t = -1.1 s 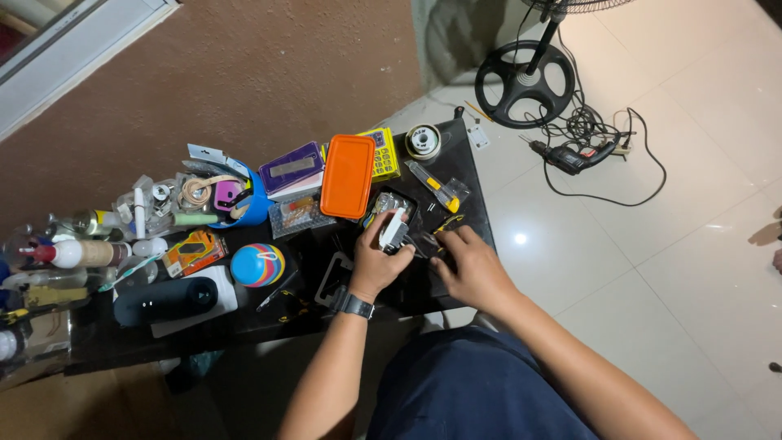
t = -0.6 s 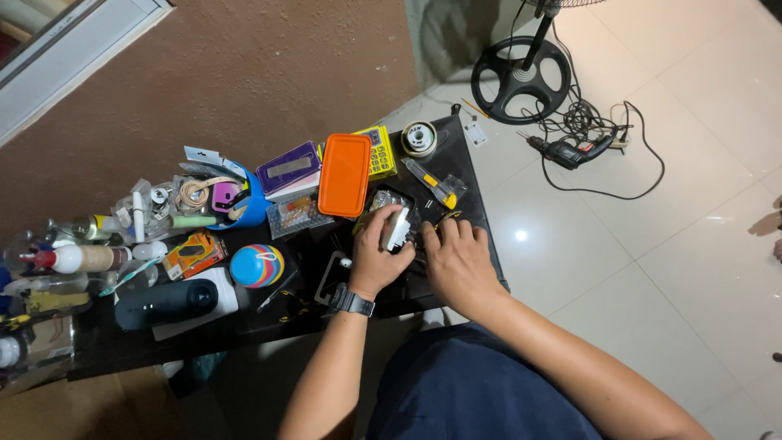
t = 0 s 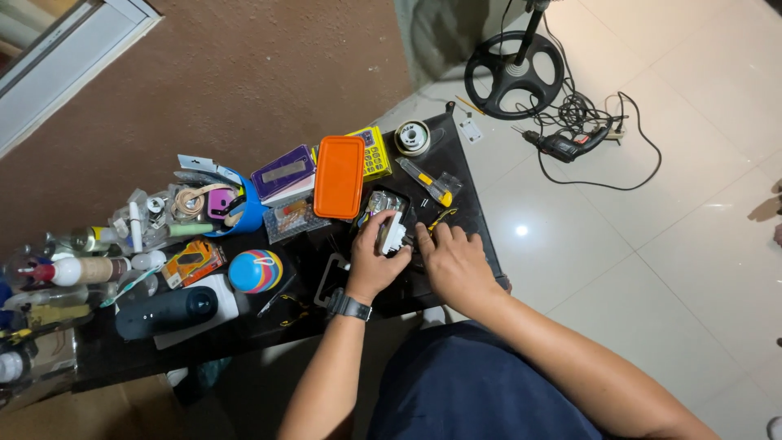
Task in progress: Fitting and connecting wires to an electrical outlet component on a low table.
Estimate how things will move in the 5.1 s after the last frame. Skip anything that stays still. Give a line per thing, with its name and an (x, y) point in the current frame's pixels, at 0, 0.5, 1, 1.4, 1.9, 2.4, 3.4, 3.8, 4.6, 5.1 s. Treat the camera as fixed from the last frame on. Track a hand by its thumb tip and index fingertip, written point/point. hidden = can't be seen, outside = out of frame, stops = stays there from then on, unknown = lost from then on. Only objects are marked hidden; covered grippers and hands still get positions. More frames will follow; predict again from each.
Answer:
white electrical outlet with wires: (391, 233) (388, 235) (385, 238) (386, 234) (389, 234) (390, 236) (394, 248) (400, 247) (400, 245) (392, 243)
black-handled pliers with yellow accents: (418, 254) (418, 255) (416, 256) (415, 256) hidden hidden (438, 261) (440, 264) (438, 266) (432, 261)
left hand: (407, 251)/(397, 214) (406, 253)/(398, 219) (407, 253)/(405, 221) (406, 252)/(407, 221) (407, 254)/(408, 224) (407, 258)/(408, 230) (417, 278)/(419, 233) (422, 276)/(427, 231) (419, 278)/(426, 240) (419, 273)/(419, 234)
right hand: (431, 255)/(422, 223) (435, 255)/(416, 228) (433, 255)/(415, 231) (434, 256)/(414, 229) (430, 256)/(417, 233) (425, 266)/(415, 237) (439, 275)/(428, 260) (437, 278)/(427, 260) (435, 280)/(425, 261) (429, 275)/(418, 262)

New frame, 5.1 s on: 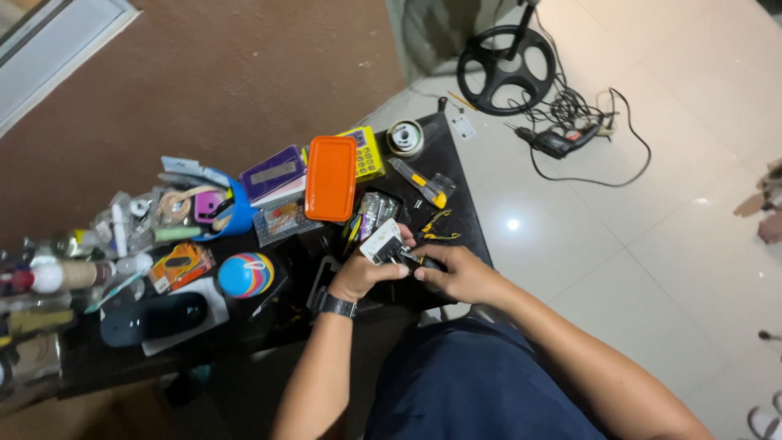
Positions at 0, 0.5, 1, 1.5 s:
white electrical outlet with wires: (382, 243) (363, 249) (359, 262) (365, 254)
black-handled pliers with yellow accents: (423, 262) (417, 246) (422, 259) hidden
left hand: (410, 274)/(409, 234) (336, 232)/(379, 229) (350, 235)/(366, 237) (361, 229)/(370, 223)
right hand: (420, 275)/(409, 262) (422, 260)/(415, 236) (412, 235)/(402, 227) (392, 256)/(383, 250)

